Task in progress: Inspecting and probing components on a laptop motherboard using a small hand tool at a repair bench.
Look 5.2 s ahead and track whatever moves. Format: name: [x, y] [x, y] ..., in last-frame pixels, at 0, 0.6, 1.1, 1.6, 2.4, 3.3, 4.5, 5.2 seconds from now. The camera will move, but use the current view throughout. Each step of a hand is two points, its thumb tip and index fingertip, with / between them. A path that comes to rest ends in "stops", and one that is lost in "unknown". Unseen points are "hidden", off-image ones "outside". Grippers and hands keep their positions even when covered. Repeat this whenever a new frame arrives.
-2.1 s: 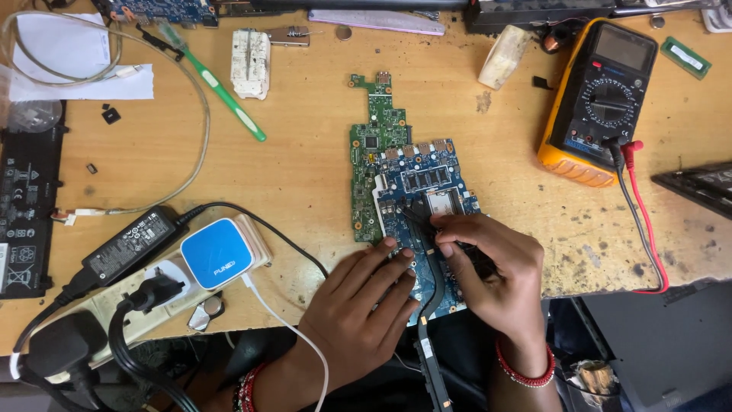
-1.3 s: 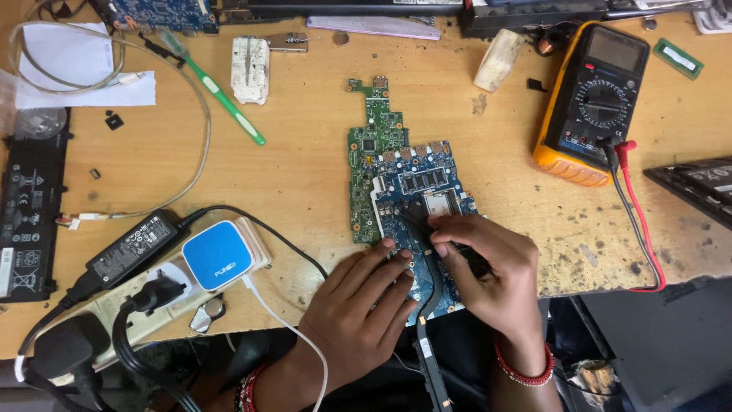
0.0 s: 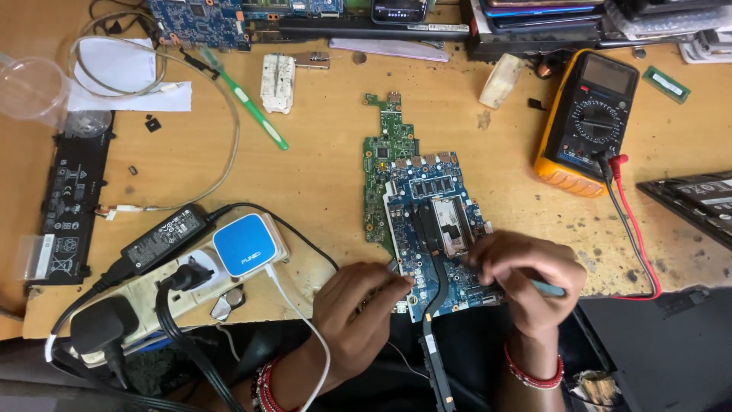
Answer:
black tweezers: [503, 275] [459, 246] stops
left hand: [402, 283]/[411, 275] [421, 292]/[421, 265] stops
right hand: [496, 252]/[485, 263] [439, 241]/[437, 234] [442, 237]/[439, 236] [441, 237]/[438, 240] [438, 243]/[433, 236] stops

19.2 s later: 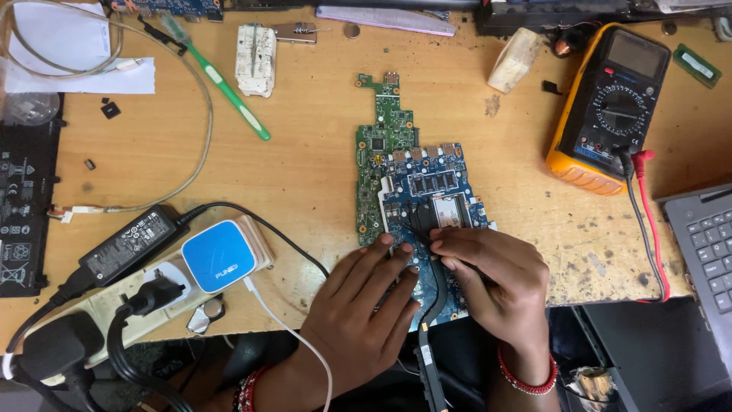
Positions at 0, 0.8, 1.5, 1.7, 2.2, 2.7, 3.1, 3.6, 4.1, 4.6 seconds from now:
black tweezers: [463, 261] [487, 258] [474, 240] [461, 234] [448, 255] stops
right hand: [443, 256]/[434, 251] [474, 255]/[469, 246] [447, 231]/[450, 228] [442, 237]/[453, 237] [426, 242]/[424, 240] [426, 243]/[423, 244] [422, 245]/[420, 245] [425, 241]/[423, 245] stops

